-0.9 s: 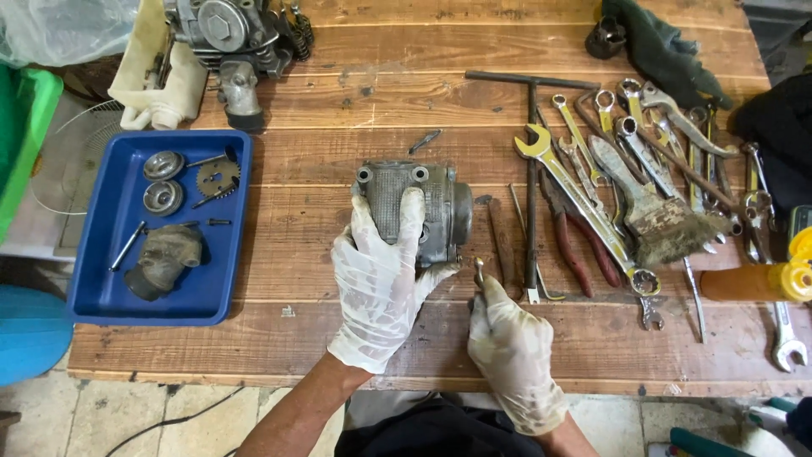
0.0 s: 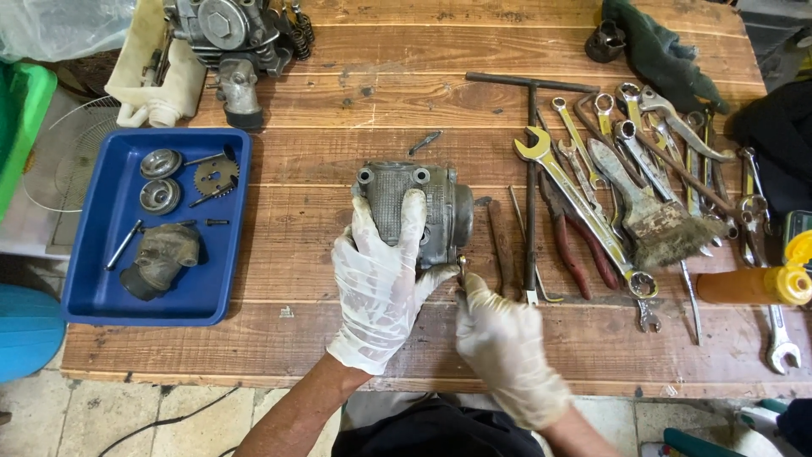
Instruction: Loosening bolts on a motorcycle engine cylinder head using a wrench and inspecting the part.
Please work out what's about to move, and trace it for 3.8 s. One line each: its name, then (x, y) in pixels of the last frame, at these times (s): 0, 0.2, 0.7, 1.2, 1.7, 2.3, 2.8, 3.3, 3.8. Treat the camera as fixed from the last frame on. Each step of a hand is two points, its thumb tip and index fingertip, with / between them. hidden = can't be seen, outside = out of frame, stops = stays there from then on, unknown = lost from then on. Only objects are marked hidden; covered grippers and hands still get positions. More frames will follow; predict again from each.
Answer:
small silver ring wrench: (463, 281) (477, 280) (472, 278) (476, 274) (473, 277) (486, 281) (500, 232) (483, 227) (483, 227)
left hand: (444, 270)/(413, 194) (456, 268)/(412, 193) (415, 255)/(413, 195) (457, 269)/(413, 193) (438, 273)/(414, 194) (459, 269)/(412, 194) (446, 272)/(416, 194) (435, 276)/(415, 196) (437, 275)/(415, 193)
right hand: (465, 295)/(468, 285) (475, 301)/(479, 274) (476, 301)/(490, 310) (470, 295)/(473, 264) (476, 294)/(476, 311) (483, 298)/(486, 278) (505, 250)/(511, 231) (463, 256)/(460, 256) (456, 256)/(457, 253)

